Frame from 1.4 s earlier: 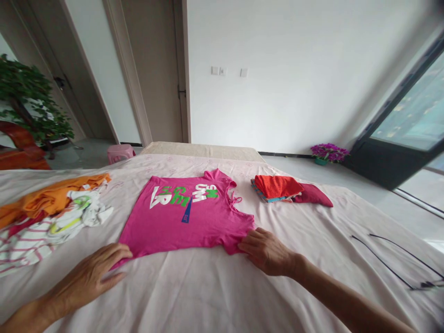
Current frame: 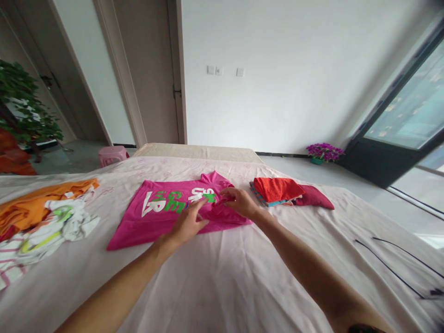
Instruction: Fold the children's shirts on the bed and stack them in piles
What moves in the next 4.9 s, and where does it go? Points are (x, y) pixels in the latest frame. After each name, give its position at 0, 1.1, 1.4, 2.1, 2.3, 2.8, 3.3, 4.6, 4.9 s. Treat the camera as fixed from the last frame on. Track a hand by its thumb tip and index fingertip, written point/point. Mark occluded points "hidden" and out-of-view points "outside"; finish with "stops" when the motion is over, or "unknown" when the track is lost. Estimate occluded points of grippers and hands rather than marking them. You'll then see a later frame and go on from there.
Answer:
pink child's T-shirt with lettering: (179, 211) (181, 211) (181, 210) (181, 206) (184, 212) (184, 222) (184, 222) (184, 224) (182, 231)
left hand: (206, 219)/(209, 201) (205, 215)/(211, 214) (206, 218)/(212, 216) (132, 239)/(151, 233) (128, 247)/(148, 241) (166, 226)/(168, 214) (158, 217)/(159, 210) (143, 196)/(145, 196) (133, 212)/(141, 212)
right hand: (226, 203)/(220, 195) (238, 222)/(231, 217) (238, 229)/(231, 226) (235, 224)/(235, 226) (241, 230)/(240, 234) (210, 237)/(206, 214) (216, 210)/(214, 215) (227, 181)/(226, 177) (233, 195)/(226, 189)

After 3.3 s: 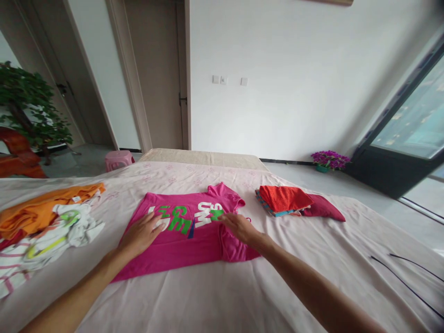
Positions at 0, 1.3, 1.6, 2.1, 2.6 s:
pink child's T-shirt with lettering: (187, 230) (188, 232) (186, 240) stops
left hand: (162, 224)/(163, 217) (148, 202)/(149, 201) (137, 218)/(145, 218) (219, 212)/(218, 199) (217, 210)/(220, 206)
right hand: (222, 218)/(220, 224) (233, 189)/(232, 184) (239, 203)/(231, 197) (219, 196)/(217, 193) (220, 193)/(218, 187)

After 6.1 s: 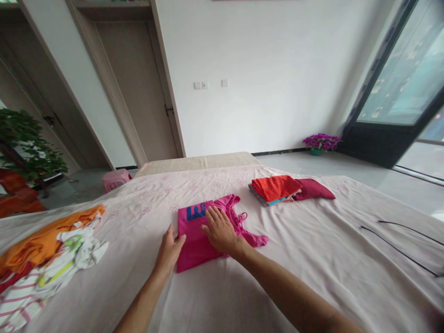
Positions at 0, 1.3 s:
pink child's T-shirt with lettering: (212, 231) (236, 220)
left hand: (185, 233)/(177, 222) (258, 249)/(254, 228)
right hand: (202, 226)/(206, 211) (241, 203)/(237, 196)

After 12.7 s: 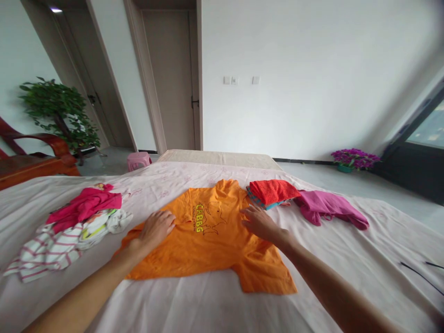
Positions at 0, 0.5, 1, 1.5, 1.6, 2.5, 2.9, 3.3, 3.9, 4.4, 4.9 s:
orange child's T-shirt: (207, 236) (199, 234) (197, 235) (193, 234) (193, 234) (196, 232) (196, 232) (196, 232) (198, 234) (194, 217) (191, 216)
left hand: (172, 224)/(175, 222) (145, 195)/(144, 190) (164, 209)/(163, 203) (155, 197)/(153, 194) (153, 196)/(152, 194) (168, 212)/(164, 204) (165, 238)/(163, 221) (146, 248)/(146, 231) (113, 287)/(125, 276) (127, 234)/(132, 230) (204, 228)/(205, 231)

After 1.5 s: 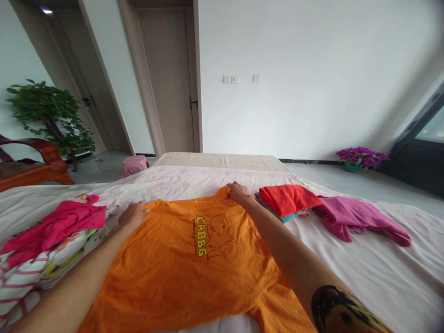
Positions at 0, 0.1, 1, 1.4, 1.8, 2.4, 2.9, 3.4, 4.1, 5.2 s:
orange child's T-shirt: (194, 259) (194, 259) (198, 260) (198, 260) (198, 260) (200, 264) (195, 238) (191, 236) stops
left hand: (148, 209)/(146, 205) (146, 207)/(144, 205) (162, 228)/(158, 217) (158, 266)/(156, 242) (132, 283)/(134, 257) outside/(99, 331) (106, 266)/(114, 258) (209, 258)/(210, 258) (235, 225)/(233, 224) (244, 255)/(239, 230)
right hand: (232, 192)/(228, 189) (232, 187)/(230, 186) (221, 218)/(228, 204) (248, 250)/(249, 230) (289, 258)/(290, 238) outside (278, 222)/(267, 221) (259, 211)/(256, 209) (270, 252)/(254, 235) (256, 259)/(251, 234)

